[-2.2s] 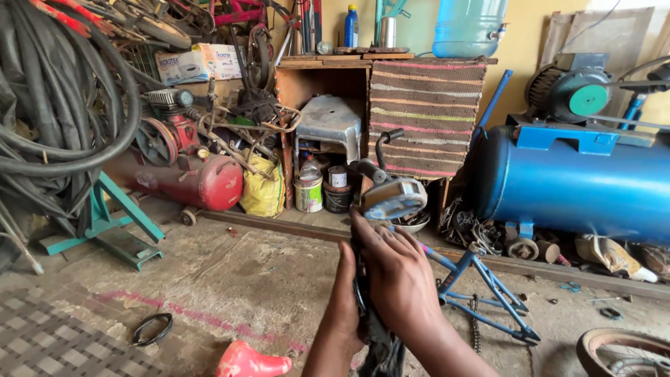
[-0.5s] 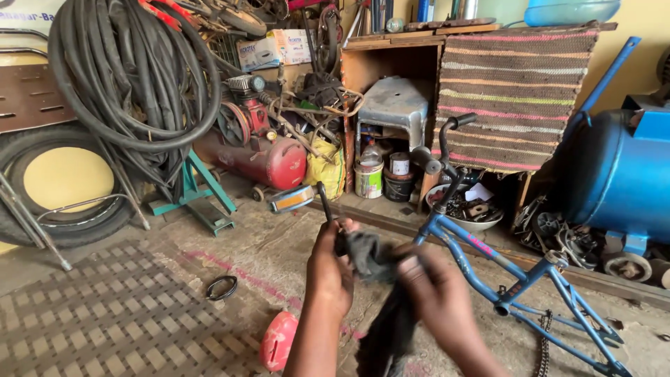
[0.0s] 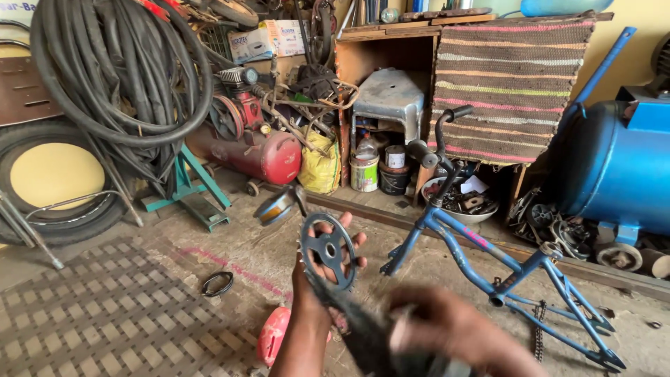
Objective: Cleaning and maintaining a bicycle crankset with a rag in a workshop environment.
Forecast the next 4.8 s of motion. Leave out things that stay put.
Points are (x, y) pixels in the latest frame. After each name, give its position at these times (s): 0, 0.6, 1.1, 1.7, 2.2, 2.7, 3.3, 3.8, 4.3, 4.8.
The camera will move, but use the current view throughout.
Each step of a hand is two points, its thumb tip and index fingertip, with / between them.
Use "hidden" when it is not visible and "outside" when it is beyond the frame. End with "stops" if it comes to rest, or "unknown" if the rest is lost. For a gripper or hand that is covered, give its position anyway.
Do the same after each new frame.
chainring crank with blue pedal: (327, 249) (348, 262) (363, 268) (378, 248) (357, 267) (361, 276) (364, 279) (364, 283) (386, 284) (382, 288)
black rag: (379, 340) (478, 286) (428, 240) (368, 282) (470, 306) (440, 324) (457, 312) (399, 328) (381, 346) (375, 329)
left hand: (307, 231)/(328, 231) (331, 234)/(352, 236) (348, 236)/(384, 241) (376, 257)/(407, 252) (338, 238)/(359, 244) (350, 241)/(363, 252) (358, 243)/(366, 241) (360, 246)/(368, 248) (393, 261)/(393, 275) (399, 270)/(388, 293)
right hand: (416, 305)/(399, 284) (516, 239)/(499, 222) (420, 275)/(424, 237) (359, 328)/(347, 286) (501, 234)/(485, 231) (429, 265)/(416, 261) (463, 254)/(454, 254) (386, 345)/(391, 336) (400, 354)/(402, 344) outside/(374, 376)

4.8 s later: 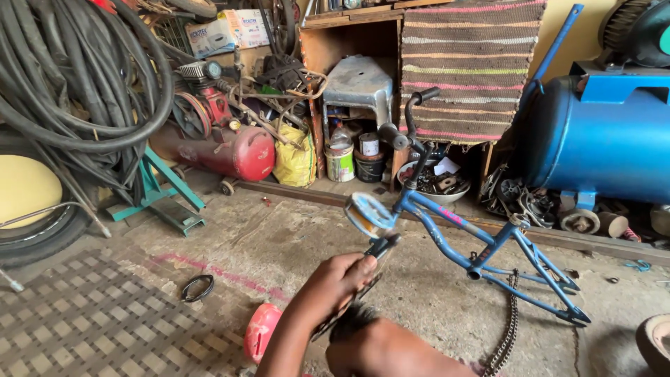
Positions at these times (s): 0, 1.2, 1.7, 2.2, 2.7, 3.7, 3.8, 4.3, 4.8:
chainring crank with blue pedal: (358, 281) (345, 270) (370, 238) (330, 254) (357, 270) (358, 275) (364, 274) (357, 262) (352, 258)
black rag: (353, 323) (396, 343) (397, 350) (371, 294) (366, 322) (360, 338) (369, 345) (387, 329) (403, 340)
left hand: (373, 261)/(364, 284) (323, 240)/(347, 242) (353, 235)/(340, 220) (297, 232)/(340, 216) (350, 252)/(371, 220) (356, 252)/(369, 223) (365, 249)/(369, 221) (349, 237)/(354, 221) (297, 230)/(356, 227)
right hand: (351, 376)/(355, 369) (377, 280)/(368, 291) (387, 271)/(386, 269) (362, 344)/(380, 334) (367, 362)/(375, 352) (383, 286)/(378, 288) (369, 305)/(369, 303) (393, 264)/(394, 260) (392, 263)/(385, 266)

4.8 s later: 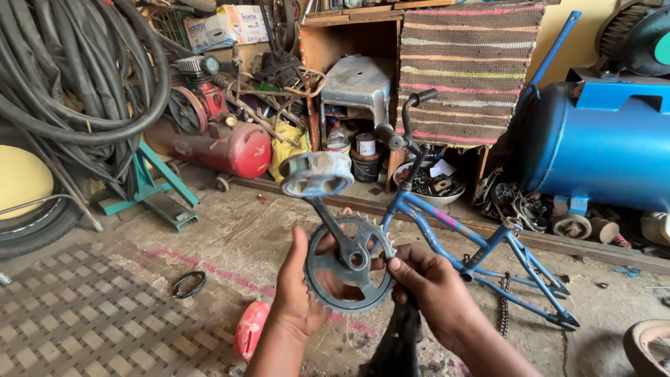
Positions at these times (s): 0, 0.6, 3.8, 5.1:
chainring crank with blue pedal: (350, 258) (354, 260) outside hidden
plain black crank arm with blue pedal: hidden hidden outside (456, 131)
black rag: (398, 340) (398, 342) (354, 339) (477, 265)
left hand: (295, 228)/(354, 227) (334, 234)/(327, 243) outside/(93, 372) (495, 141)/(450, 102)
right hand: (388, 264)/(382, 267) (396, 256)/(390, 258) (354, 253)/(346, 226) (457, 216)/(458, 184)

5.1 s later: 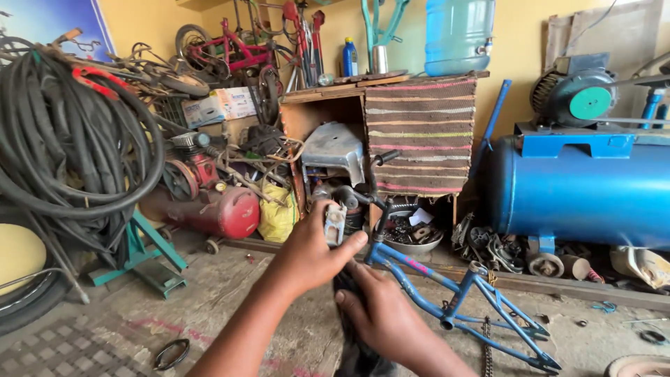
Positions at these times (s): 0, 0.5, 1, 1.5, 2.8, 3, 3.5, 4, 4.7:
plain black crank arm with blue pedal: (336, 228) (373, 247) (420, 256) (405, 265) (380, 271) (376, 273) (373, 277) (371, 282) (386, 266)
black rag: (358, 340) (355, 347) (392, 315) (366, 314) (382, 346) (371, 354) (374, 364) (375, 370) (384, 355)
left hand: (362, 236)/(334, 204) (398, 267)/(381, 226) (372, 331)/(371, 317) (351, 268)/(355, 251) (349, 261)/(353, 265) (335, 259)/(354, 264) (334, 264)/(354, 265) (336, 268)/(352, 272) (355, 288)/(372, 281)
right hand: (341, 298)/(345, 269) (364, 282)/(355, 269) (395, 247)/(382, 255) (383, 265)/(368, 281) (381, 283)/(394, 252) (374, 289)/(392, 254) (369, 298)/(388, 258) (368, 302)/(387, 260) (380, 284)/(400, 245)

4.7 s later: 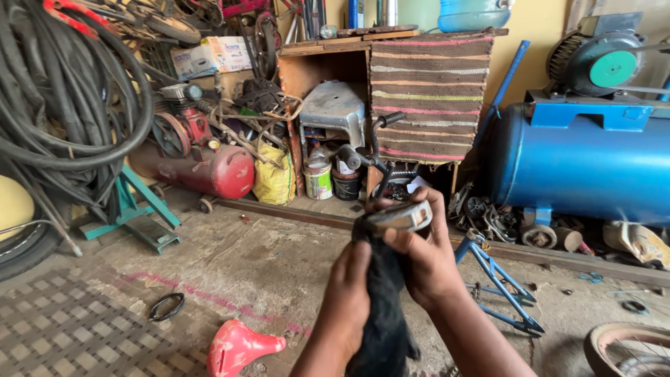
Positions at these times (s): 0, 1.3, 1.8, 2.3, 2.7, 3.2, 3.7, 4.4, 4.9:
plain black crank arm with blue pedal: (393, 222) (389, 218) (394, 219) (345, 227) (289, 228) (349, 224) (331, 238) (295, 255) (324, 266)
black rag: (383, 309) (380, 310) (374, 306) (354, 316) (346, 305) (342, 337) (345, 349) (327, 363) (362, 369)
left hand: (358, 243)/(375, 237) (352, 234)/(378, 239) (344, 250)/(356, 249) (329, 248)/(336, 248) (281, 247)/(298, 243) (330, 255)/(340, 246) (300, 244)/(337, 245) (293, 231)/(297, 227) (326, 241)/(326, 237)
right hand: (386, 238)/(410, 200) (386, 230)/(412, 196) (405, 212)/(395, 198) (360, 246)/(372, 215) (372, 251)/(364, 254) (336, 269)/(331, 235) (331, 292)/(326, 251) (325, 322)/(299, 285) (324, 321)/(334, 316)

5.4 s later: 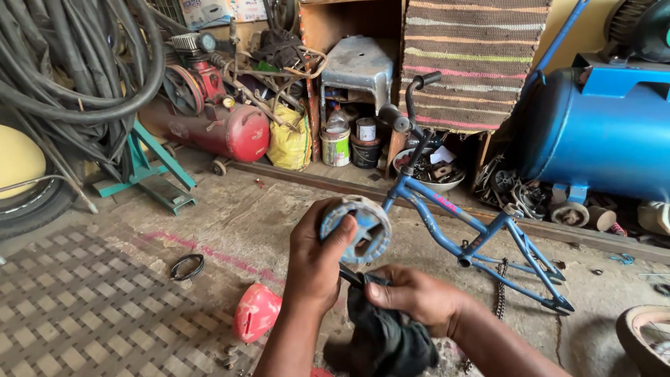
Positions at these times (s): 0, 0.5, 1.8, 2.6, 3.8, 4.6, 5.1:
plain black crank arm with blue pedal: (354, 246) (310, 233) (337, 207) (328, 199) (340, 194) (354, 196) (362, 204)
black rag: (385, 335) (433, 276) (363, 224) (371, 279) (400, 312) (379, 323) (363, 328)
left hand: (348, 218)/(347, 207) (294, 206)/(290, 192) (329, 210)/(360, 202) (325, 206)/(348, 191) (355, 215)/(358, 187) (378, 227)/(397, 200) (378, 239)/(393, 230)
right hand: (365, 291)/(355, 303) (449, 209)/(424, 216) (359, 259)/(359, 213) (375, 253)/(370, 239) (418, 256)/(433, 255) (416, 276)/(435, 272) (393, 314)/(400, 306)

